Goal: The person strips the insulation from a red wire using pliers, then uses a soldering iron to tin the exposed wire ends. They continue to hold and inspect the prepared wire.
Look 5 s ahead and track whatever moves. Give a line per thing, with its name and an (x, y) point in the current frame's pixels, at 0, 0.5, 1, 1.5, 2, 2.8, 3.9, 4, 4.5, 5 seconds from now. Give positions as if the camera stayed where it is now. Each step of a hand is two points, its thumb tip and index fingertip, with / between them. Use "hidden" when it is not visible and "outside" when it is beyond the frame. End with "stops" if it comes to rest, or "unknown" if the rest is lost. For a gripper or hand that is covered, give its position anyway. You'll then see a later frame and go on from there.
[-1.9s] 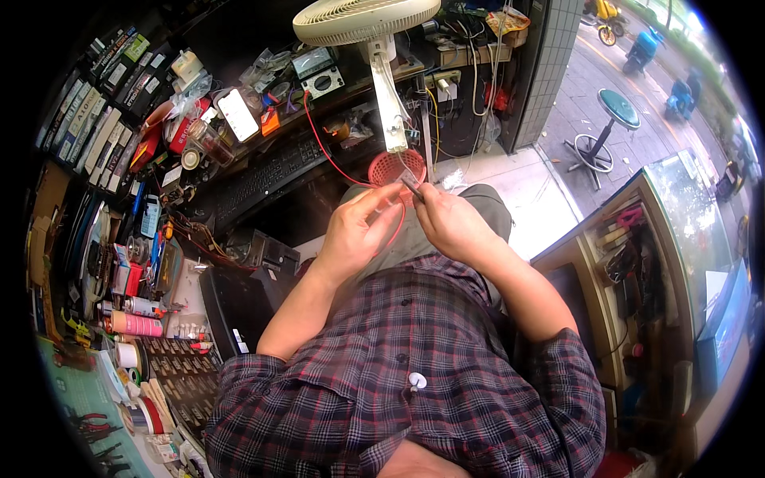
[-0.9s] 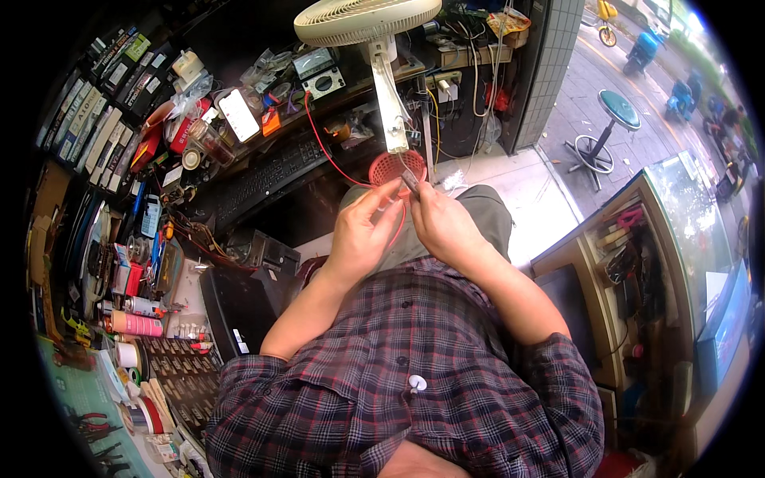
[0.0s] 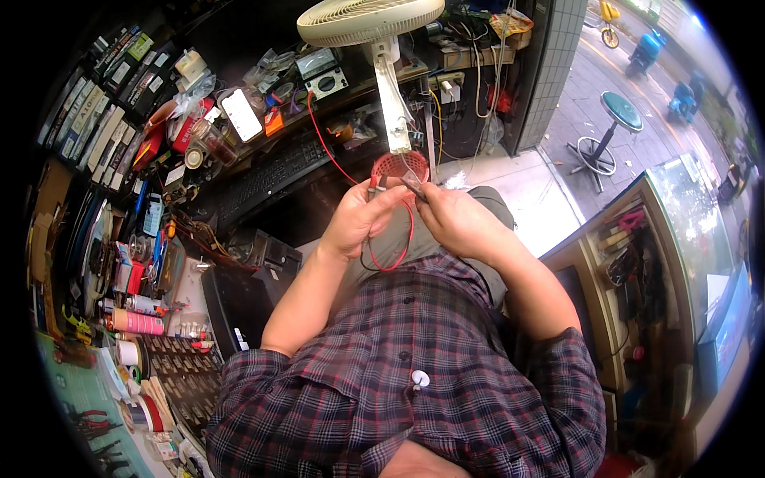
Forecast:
yellow-handled pliers: (416, 191) (426, 212) (433, 228) (438, 213) (439, 217) (440, 225) (649, 169) (680, 180) (687, 206) (692, 221)
red multimeter probe with lead: (382, 186) (385, 190) (389, 199) (385, 192) (389, 194) (393, 198) (415, 198) (438, 193) (424, 183) (430, 185)
gray and black multimeter probe: (372, 195) (375, 197) (378, 207) (373, 207) (384, 245) (386, 248) (419, 202) (426, 199) (429, 190) (440, 186)
left hand: (396, 189)/(407, 184) (400, 199)/(405, 197) (407, 209)/(404, 208) (400, 191)/(416, 192) (407, 198)/(417, 197) (411, 205)/(421, 204) (435, 202)/(439, 206) (450, 202)/(451, 207) (455, 190)/(458, 199) (450, 181)/(459, 195)
right hand: (421, 207)/(429, 204) (426, 225)/(429, 223) (424, 237)/(432, 256) (428, 219)/(431, 234) (434, 226)/(436, 242) (435, 233)/(435, 249) (639, 175)/(638, 164) (677, 184)/(678, 182) (689, 211)/(699, 208) (476, 210)/(484, 197)

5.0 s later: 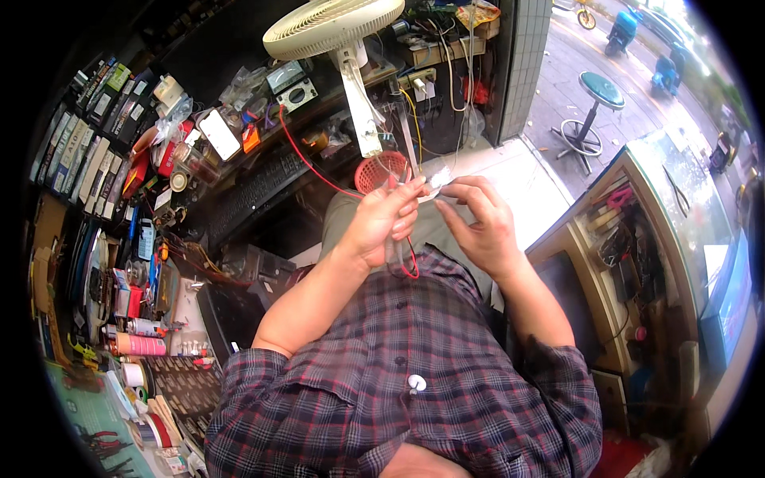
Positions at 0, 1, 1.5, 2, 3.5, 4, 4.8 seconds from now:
red multimeter probe with lead: (394, 185) (400, 195) (402, 198) (398, 211) (393, 218) (381, 197) (391, 197)
gray and black multimeter probe: (404, 185) (406, 183) (412, 187) (407, 210) (399, 222) (389, 195) (401, 196)
left hand: (413, 180)/(425, 192) (412, 186)/(415, 184) (407, 192)/(419, 186) (417, 213)/(419, 212) (412, 235)/(410, 239) (404, 205)/(409, 207) (416, 203)/(413, 206)
right hand: (442, 206)/(448, 191) (442, 198)/(447, 196) (452, 195)/(451, 196) (427, 217)/(432, 216) (420, 248)/(427, 236) (426, 216)/(425, 202) (426, 218)/(426, 208)

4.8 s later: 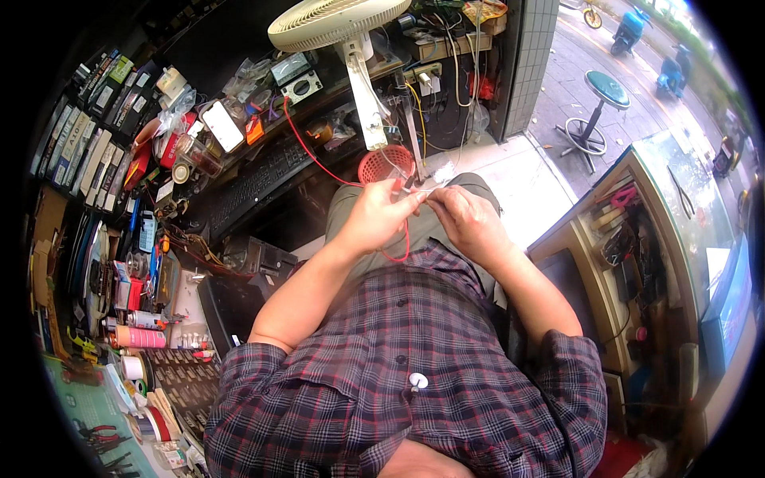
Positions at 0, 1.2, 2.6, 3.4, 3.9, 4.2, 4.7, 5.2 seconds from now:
yellow-handled pliers: (681, 192) (681, 192) (674, 170) stops
red multimeter probe with lead: (398, 188) (420, 164) (584, 149) (586, 152) (524, 164) (513, 170) (386, 174) (279, 263)
gray and black multimeter probe: (408, 186) (429, 160) (585, 155) (592, 161) (538, 169) (523, 178) (524, 179) (485, 157)
left hand: (423, 194)/(420, 197) (446, 160)/(445, 171) (582, 159)/(586, 163) (596, 162)/(594, 161) (534, 179)/(538, 165) (519, 181)/(527, 167) (388, 178)/(392, 156) (266, 254)/(269, 257)
right hand: (433, 209)/(433, 199) (459, 175)/(461, 166) (664, 178)/(663, 176) (674, 176)/(675, 175) (517, 192)/(523, 179) (508, 188)/(512, 173) (512, 178)/(500, 177) (473, 165)/(467, 177)

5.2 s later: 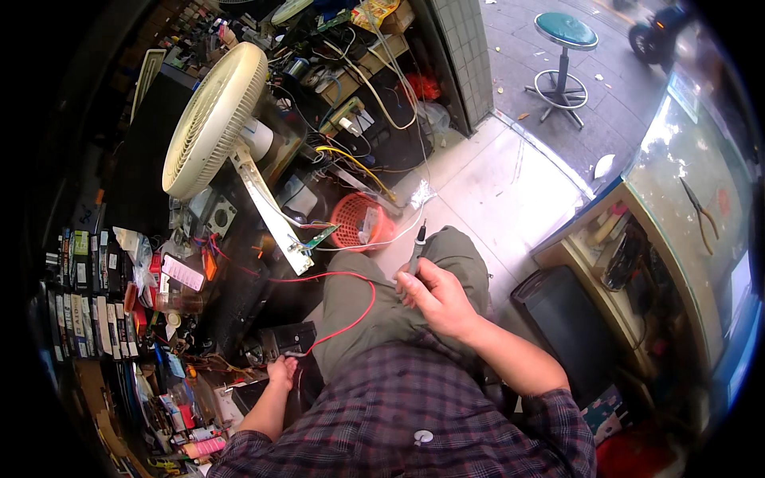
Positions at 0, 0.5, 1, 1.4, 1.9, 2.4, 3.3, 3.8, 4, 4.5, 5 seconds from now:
gray and black multimeter probe: (416, 253) (331, 223) (297, 194) (280, 163) (281, 145) (313, 159) (360, 165) (357, 158) (352, 135) (340, 115) (320, 113)
green and black soldering iron: hidden hidden hidden hidden hidden hidden hidden (290, 40) (290, 40) (308, 41) (315, 17)
left hand: (275, 351)/(280, 351) (312, 379)/(301, 368) unknown
right hand: (400, 278)/(401, 285) (326, 237)/(336, 245) (282, 217)/(289, 225) (266, 181)/(274, 186) (269, 163)/(277, 162) (308, 168)/(318, 162) outside outside outside (313, 49)/(299, 45) (329, 26)/(328, 23)

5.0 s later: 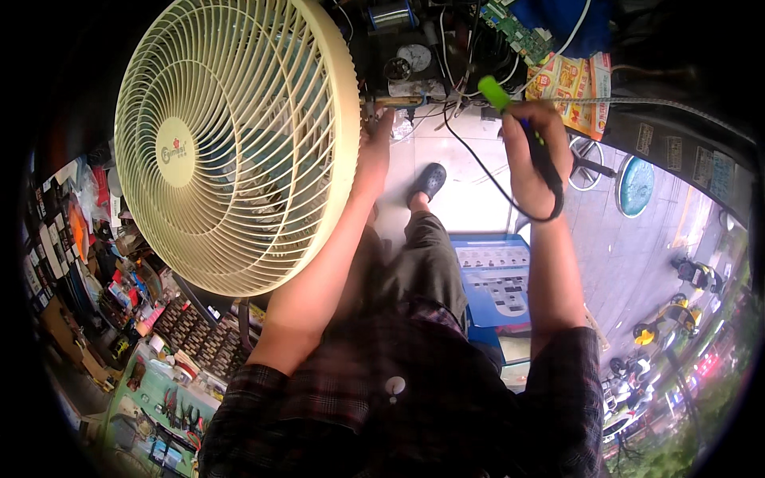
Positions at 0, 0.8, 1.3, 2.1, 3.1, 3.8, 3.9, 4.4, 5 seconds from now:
gray and black multimeter probe: (372, 110) (363, 91) (410, 201) (446, 347) (482, 371) (353, 332) (322, 325) (200, 288) (196, 294)
green and black soldering iron: (508, 110) (487, 164) (480, 186) (491, 379) (466, 423) (468, 400) (452, 393) (370, 382) (385, 383)
left hand: (386, 112)/(384, 114) (385, 91)/(384, 96) (434, 210)/(433, 209) (442, 354)/(448, 344) (477, 375)/(482, 366) (352, 342)/(353, 331) (319, 333)/(318, 323) (201, 295)/(197, 284) (173, 286)/(177, 292)
right hand: (500, 121)/(508, 109) (492, 178)/(492, 167) (463, 198)/(463, 189) (467, 374)/(473, 376) (455, 418)/(457, 420) (444, 398)/(451, 395) (432, 392)/(438, 387) (367, 380)/(374, 373) (377, 377)/(384, 373)

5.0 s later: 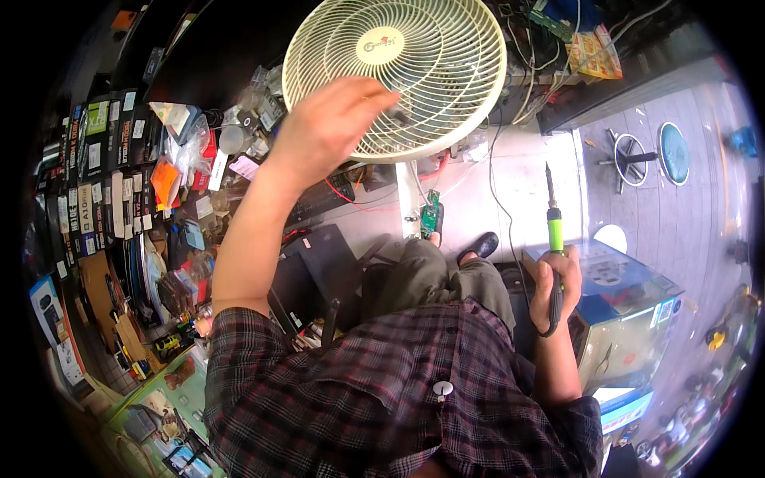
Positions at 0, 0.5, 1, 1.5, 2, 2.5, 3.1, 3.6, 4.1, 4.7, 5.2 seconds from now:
gray and black multimeter probe: (396, 112) (433, 132) (418, 120) stops
green and black soldering iron: (556, 239) (547, 237) (514, 221) (506, 213) (521, 212) (510, 216) (497, 218) stops
left hand: (364, 113)/(387, 94) (409, 131)/(429, 115) (484, 261)/(491, 243) (474, 244)/(479, 240) (425, 171)/(423, 165) (421, 160)/(419, 158) stops
right hand: (539, 261)/(544, 259) (530, 260)/(535, 258) (496, 249)/(502, 246) (489, 242)/(495, 232) (533, 231)/(521, 205) (522, 229)/(511, 206) (509, 232)/(498, 209) stops

